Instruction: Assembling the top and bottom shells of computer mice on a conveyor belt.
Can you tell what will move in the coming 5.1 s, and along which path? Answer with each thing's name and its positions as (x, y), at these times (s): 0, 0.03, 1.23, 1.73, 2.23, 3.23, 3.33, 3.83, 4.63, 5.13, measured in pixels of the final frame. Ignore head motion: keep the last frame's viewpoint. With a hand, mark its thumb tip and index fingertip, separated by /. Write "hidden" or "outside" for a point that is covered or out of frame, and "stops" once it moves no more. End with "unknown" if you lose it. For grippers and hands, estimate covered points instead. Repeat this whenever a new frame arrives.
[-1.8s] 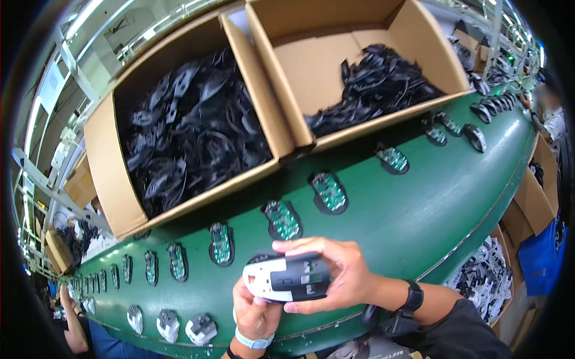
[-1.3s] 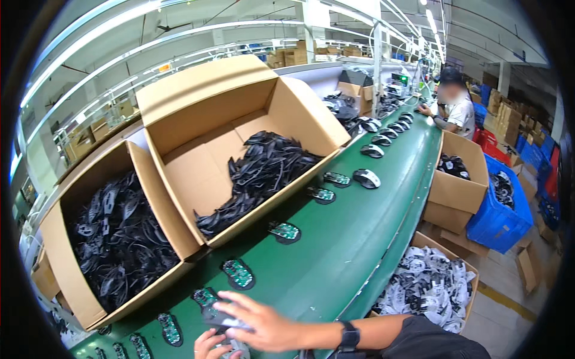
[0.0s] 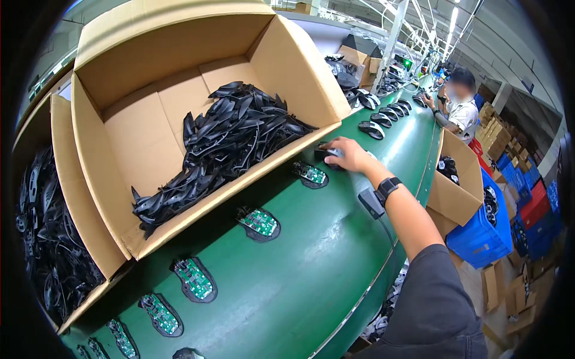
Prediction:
white and grey mouse top shell: (329, 154) (330, 155) (341, 171) (354, 180) (355, 177) (354, 180) (369, 174) stops
white and grey mouse top shell: (188, 355) (188, 355) (188, 355) (188, 355) (188, 355) (188, 355) (188, 355) (188, 355) (188, 355) (231, 333)
slim black plastic side panel: hidden hidden hidden hidden hidden hidden hidden hidden outside (248, 354)
left hand: outside outside outside outside outside outside outside outside outside outside/(210, 353)
right hand: (327, 159)/(324, 148) (328, 157)/(324, 146) (342, 172)/(338, 158) (356, 180)/(350, 165) (356, 178)/(350, 164) (365, 167)/(358, 158) (363, 171)/(359, 159) (327, 306)/(309, 289) outside (247, 345)/(249, 346)

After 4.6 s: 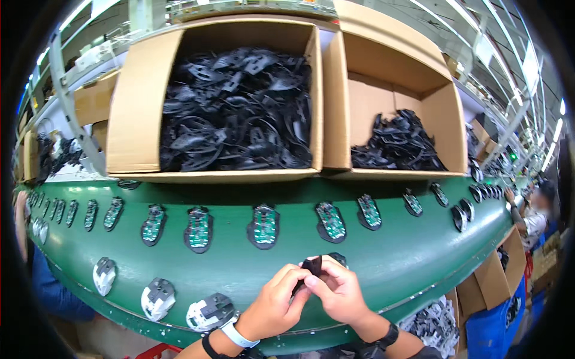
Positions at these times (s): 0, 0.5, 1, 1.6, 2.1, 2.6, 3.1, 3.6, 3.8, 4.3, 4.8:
white and grey mouse top shell: (337, 261) (326, 275) (323, 265) (306, 267) (309, 267) (300, 266) (317, 283) (323, 298) (321, 301) (281, 275) (272, 272)
slim black plastic side panel: (309, 271) (346, 287) (351, 291) (347, 275) (336, 263) (326, 268) hidden hidden hidden hidden hidden
left hand: (312, 293)/(312, 280) (330, 304)/(322, 271) (320, 303)/(313, 267) (287, 281)/(280, 252) (300, 289)/(295, 265) (293, 286)/(282, 252) (298, 298)/(287, 259) (296, 326)/(278, 268) (264, 319)/(283, 272) (261, 256)/(287, 253) (277, 271)/(252, 233)
right hand: (310, 280)/(306, 268) (353, 279)/(353, 280) (362, 283)/(365, 286) (339, 286)/(351, 280) (326, 270)/(334, 270) (320, 271)/(328, 251) (314, 307)/(320, 249) (320, 328)/(338, 272) (327, 336)/(324, 279) (269, 142)/(284, 139) (312, 218)/(309, 200)

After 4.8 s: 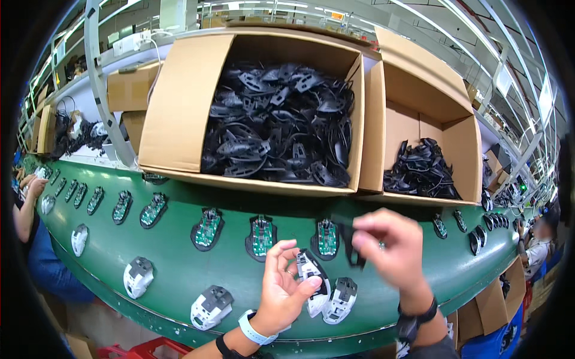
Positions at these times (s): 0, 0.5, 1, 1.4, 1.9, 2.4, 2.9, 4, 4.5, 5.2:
white and grey mouse top shell: (313, 281) (323, 288) (317, 295) (335, 283) (395, 312) (419, 282) (474, 216) (473, 243) stops
white and grey mouse top shell: (346, 309) (346, 309) (346, 309) (346, 309) (346, 309) (346, 309) (346, 309) (359, 294) (316, 281) (325, 283)
slotted black plastic side panel: (351, 242) (365, 286) (331, 293) (329, 295) hidden hidden hidden hidden hidden hidden
left hand: (321, 281)/(300, 245) (336, 290)/(314, 255) (326, 278)/(313, 263) (323, 298)/(310, 266) (368, 319)/(360, 295) (340, 328)/(328, 300) (339, 312)/(330, 297) (332, 288)/(332, 265) (308, 260)/(310, 244) (334, 284)/(323, 247)
right hand: (361, 237)/(361, 221) (359, 294)/(380, 291) (343, 305)/(346, 295) (324, 311)/(328, 273) (340, 338)/(346, 297) (388, 297)/(401, 273) (471, 218)/(473, 211) (341, 303)/(349, 273) (355, 171)/(360, 168) (361, 277)/(358, 261)

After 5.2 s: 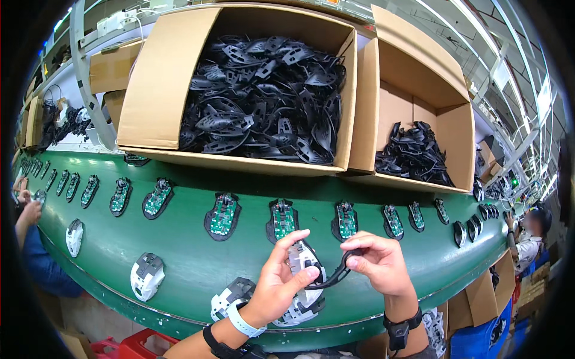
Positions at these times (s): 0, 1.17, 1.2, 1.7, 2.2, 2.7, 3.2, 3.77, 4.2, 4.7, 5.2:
white and grey mouse top shell: (305, 271) (301, 273) (305, 272) (300, 271) (280, 260) (287, 269) (290, 269) (295, 273) (310, 294) (331, 269) (413, 254)
slotted black plastic side panel: (336, 273) (302, 287) (307, 287) (294, 283) hidden hidden hidden hidden hidden hidden hidden
slim black plastic side panel: hidden hidden hidden hidden (378, 138) (329, 271) (313, 271) (314, 273) hidden hidden hidden
left hand: (316, 271)/(303, 230) (302, 276)/(284, 251) (308, 280)/(288, 254) (287, 271)/(269, 235) (270, 251)/(280, 233) (269, 253)/(295, 247) (270, 255)/(294, 245) (280, 258)/(299, 248) (297, 282)/(316, 266) (289, 284)/(288, 256) (340, 289)/(344, 289)
right hand: (346, 264)/(341, 246) (299, 296)/(301, 255) (300, 296)/(300, 257) (366, 165)/(361, 169) (379, 136)/(375, 129) (344, 251)/(336, 236) (313, 279)/(308, 251) (316, 292)/(317, 260) (314, 318)/(293, 267) (313, 297)/(336, 242) (394, 256)/(404, 240)

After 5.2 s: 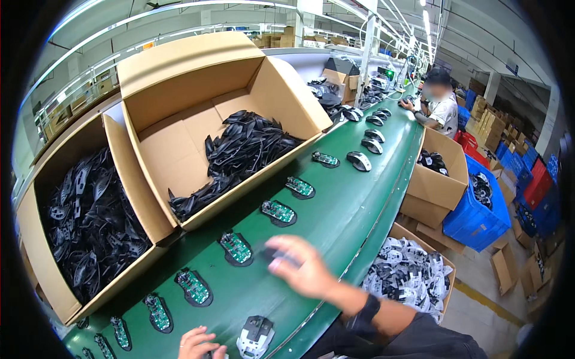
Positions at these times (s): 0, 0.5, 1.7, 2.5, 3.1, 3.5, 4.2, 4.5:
white and grey mouse top shell: (280, 257) (326, 155) (350, 173) stops
white and grey mouse top shell: (255, 337) hidden (196, 320) (188, 323) (192, 327) (187, 332) (196, 334) (192, 339)
slotted black plastic side panel: hidden hidden hidden (168, 315) (173, 317) (175, 331) (191, 341) (185, 348)
left hand: (236, 331)/(235, 331) (214, 337)/(209, 337) (177, 328)/(170, 307) (184, 326)/(153, 314) (187, 323)/(160, 316) (175, 331)/(159, 324) (175, 341)/(165, 321) (158, 332)/(163, 313)
right hand: (273, 265)/(270, 245) (327, 161)/(321, 153) (140, 281)/(129, 271) (181, 316)/(177, 307) (195, 323)/(188, 320) (202, 343)/(185, 335) (200, 348)/(194, 325) (201, 198)/(202, 190)

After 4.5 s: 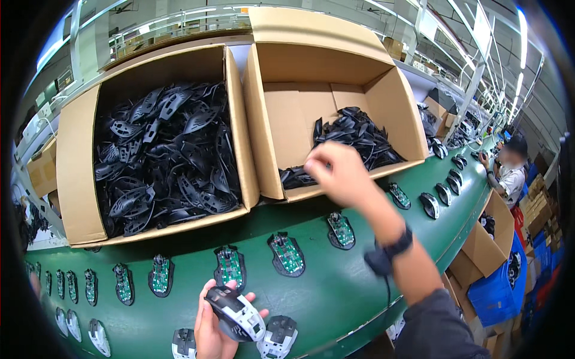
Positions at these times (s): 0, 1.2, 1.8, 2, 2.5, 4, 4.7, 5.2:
white and grey mouse top shell: (235, 313) (192, 327) (217, 328) (254, 322) (264, 346) (425, 195) (419, 237) (419, 237)
white and grey mouse top shell: (278, 337) (278, 337) (278, 337) (278, 337) (278, 337) (278, 337) (256, 317) (222, 303)
slim black plastic side panel: hidden (256, 306) (268, 320) (263, 326) hidden hidden hidden hidden
left hand: (204, 298)/(219, 279) (213, 302)/(236, 290) (242, 327)/(243, 295) (235, 325)/(230, 300) (222, 325)/(230, 301) (246, 347)/(238, 345) (239, 307)/(246, 292) (214, 295)/(200, 283)
right hand: (316, 177)/(317, 169) (261, 325)/(242, 277) (260, 334)/(266, 272) (258, 338)/(258, 283) (245, 350)/(251, 305) (417, 201)/(418, 187) (242, 320)/(222, 286) (201, 183)/(210, 173)

